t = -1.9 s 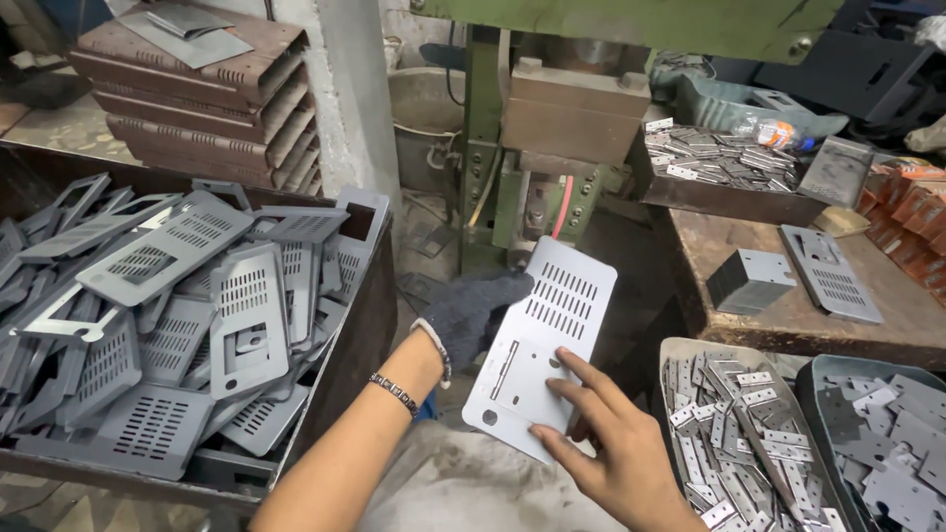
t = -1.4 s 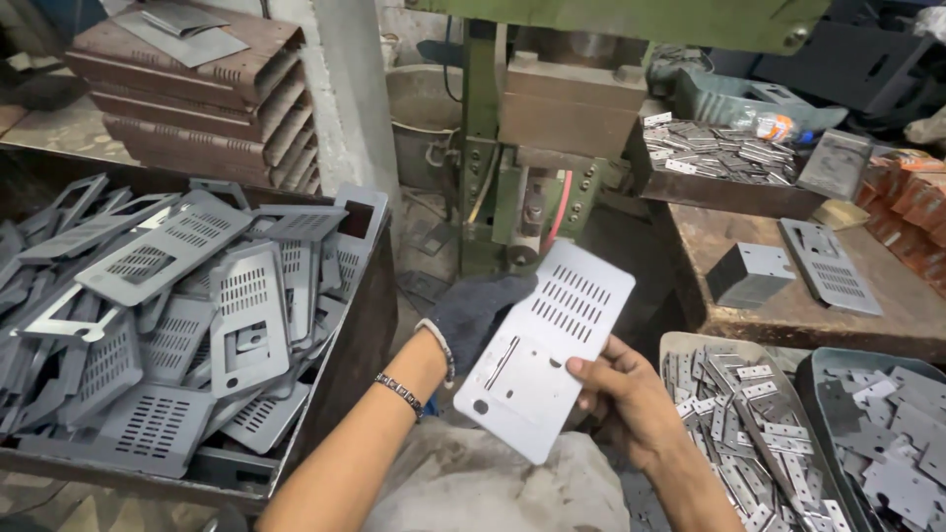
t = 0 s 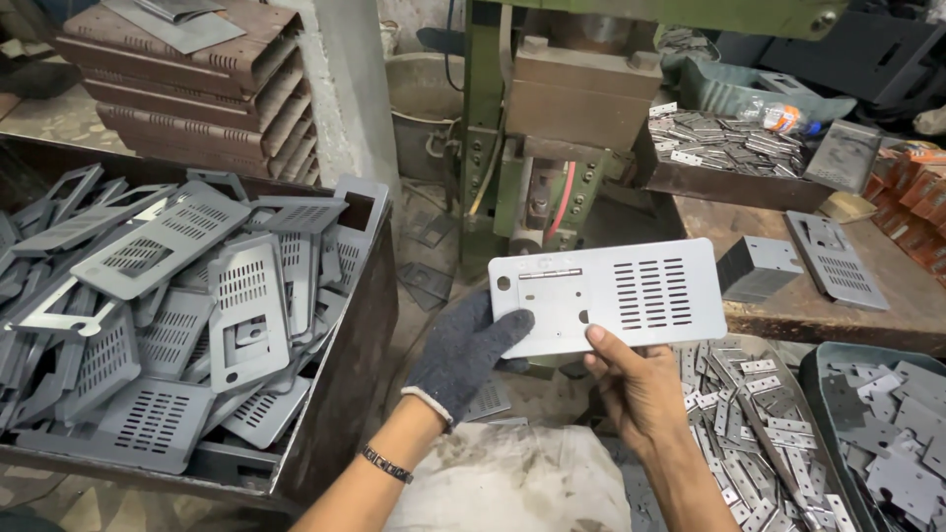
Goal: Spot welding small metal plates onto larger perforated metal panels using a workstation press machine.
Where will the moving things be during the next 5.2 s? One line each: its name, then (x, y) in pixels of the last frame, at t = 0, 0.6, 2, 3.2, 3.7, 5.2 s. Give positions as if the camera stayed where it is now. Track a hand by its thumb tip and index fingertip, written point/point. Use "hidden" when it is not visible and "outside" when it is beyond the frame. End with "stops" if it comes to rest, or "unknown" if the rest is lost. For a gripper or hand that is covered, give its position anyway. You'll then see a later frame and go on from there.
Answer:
perforated grey panel with hinged cover plate: (606, 299) (608, 296) (607, 286) (592, 214) (591, 211) (580, 211)
left hand: (524, 316)/(527, 299) (525, 309)/(529, 293) (523, 309)/(528, 291) (520, 219)/(517, 214) (516, 218)/(518, 217) (505, 225)/(506, 223)
right hand: (596, 330)/(603, 312) (596, 327)/(605, 310) (597, 316)/(608, 303) (587, 231)/(595, 223) (588, 228)/(597, 218) (574, 228)/(582, 218)

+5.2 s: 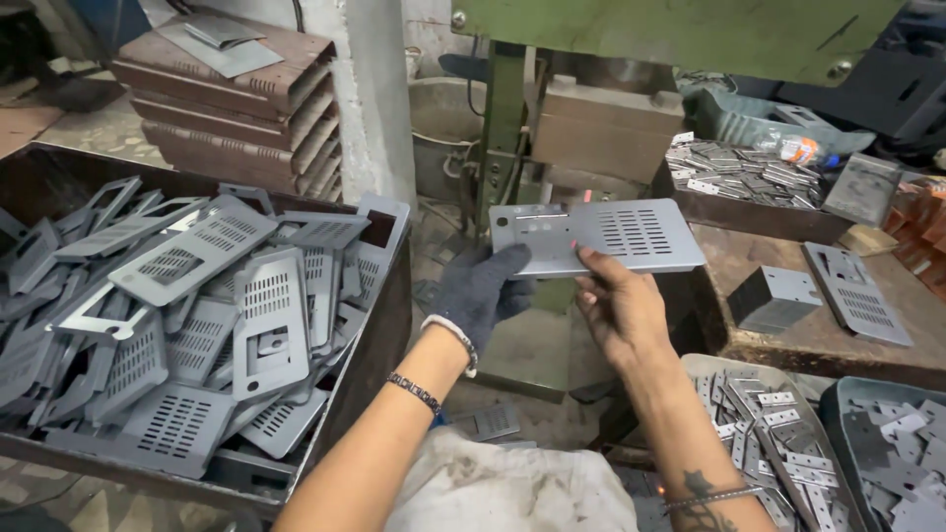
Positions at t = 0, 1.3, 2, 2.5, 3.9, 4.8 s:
perforated grey panel with hinged cover plate: (594, 238) (634, 292) (630, 298) hidden hidden hidden
perforated grey panel with square cutout: (270, 324) (270, 324) (270, 324) (270, 324) (373, 242) (485, 320)
left hand: (521, 249)/(522, 247) (540, 314)/(539, 305) (549, 321)/(542, 314) (382, 277)/(366, 270) (335, 306)/(364, 277) (486, 349)/(491, 322)
right hand: (589, 254)/(596, 244) (607, 324)/(623, 298) (610, 326)/(627, 301) (749, 432)/(751, 419) (758, 497)/(769, 495) (711, 422)/(708, 405)

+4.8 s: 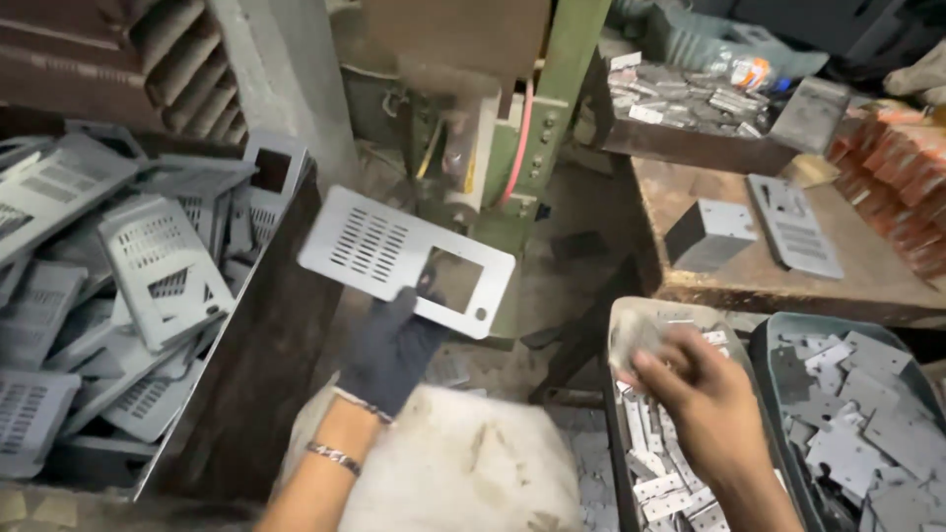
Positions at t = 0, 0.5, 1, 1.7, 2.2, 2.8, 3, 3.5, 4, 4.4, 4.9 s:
perforated grey panel with square cutout: (408, 260) (432, 273) (458, 275) (471, 272) (448, 313) (440, 345) (437, 347) (431, 353) (439, 351) stops
small metal hinge: (639, 355) (463, 318) (486, 346) (507, 335) (482, 349) (473, 371) (469, 374) (465, 380) (472, 375) stops
left hand: (407, 291)/(415, 262) (434, 332)/(451, 298) (461, 349)/(473, 315) (476, 339)/(484, 308) (449, 354)/(455, 329) (440, 377)/(444, 360) (440, 376)/(441, 359) (442, 375)/(439, 355) (439, 380)/(441, 364) stops
right hand: (647, 359)/(646, 342) (482, 340)/(480, 320) (501, 373)/(490, 343) (524, 353)/(526, 325) (513, 370)/(507, 360) (512, 384)/(504, 374) (502, 391)/(496, 380) (495, 398)/(487, 387) (508, 393)/(503, 383) stops

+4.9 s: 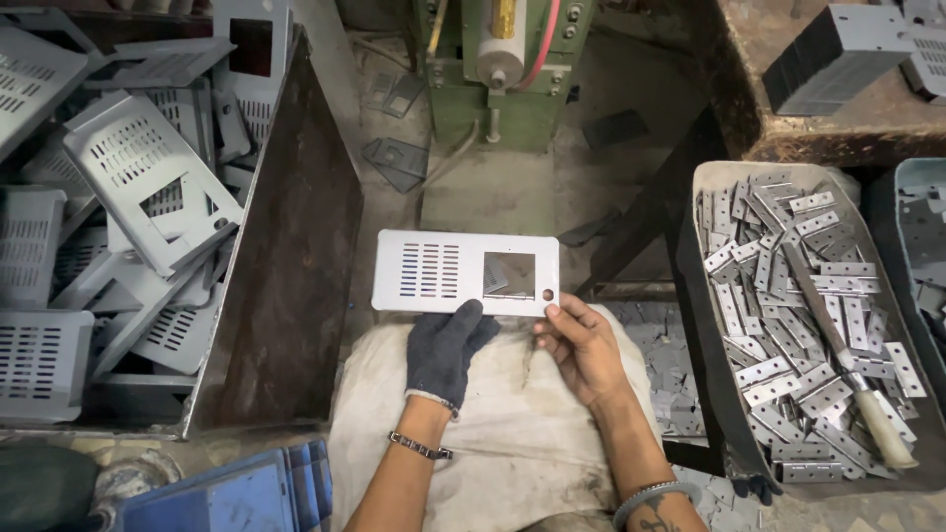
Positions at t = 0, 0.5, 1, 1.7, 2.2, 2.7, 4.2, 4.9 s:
perforated grey panel with square cutout: (466, 273) (467, 271) (434, 177) outside outside outside outside outside
small metal hinge: (508, 297) (510, 295) (514, 213) outside outside outside outside outside
left hand: (471, 306)/(471, 289) (472, 307)/(472, 292) (443, 227)/(436, 193) outside outside outside outside outside
right hand: (554, 307)/(542, 298) (556, 306)/(546, 296) (598, 231)/(574, 220) (610, 10)/(589, 14) outside outside outside outside

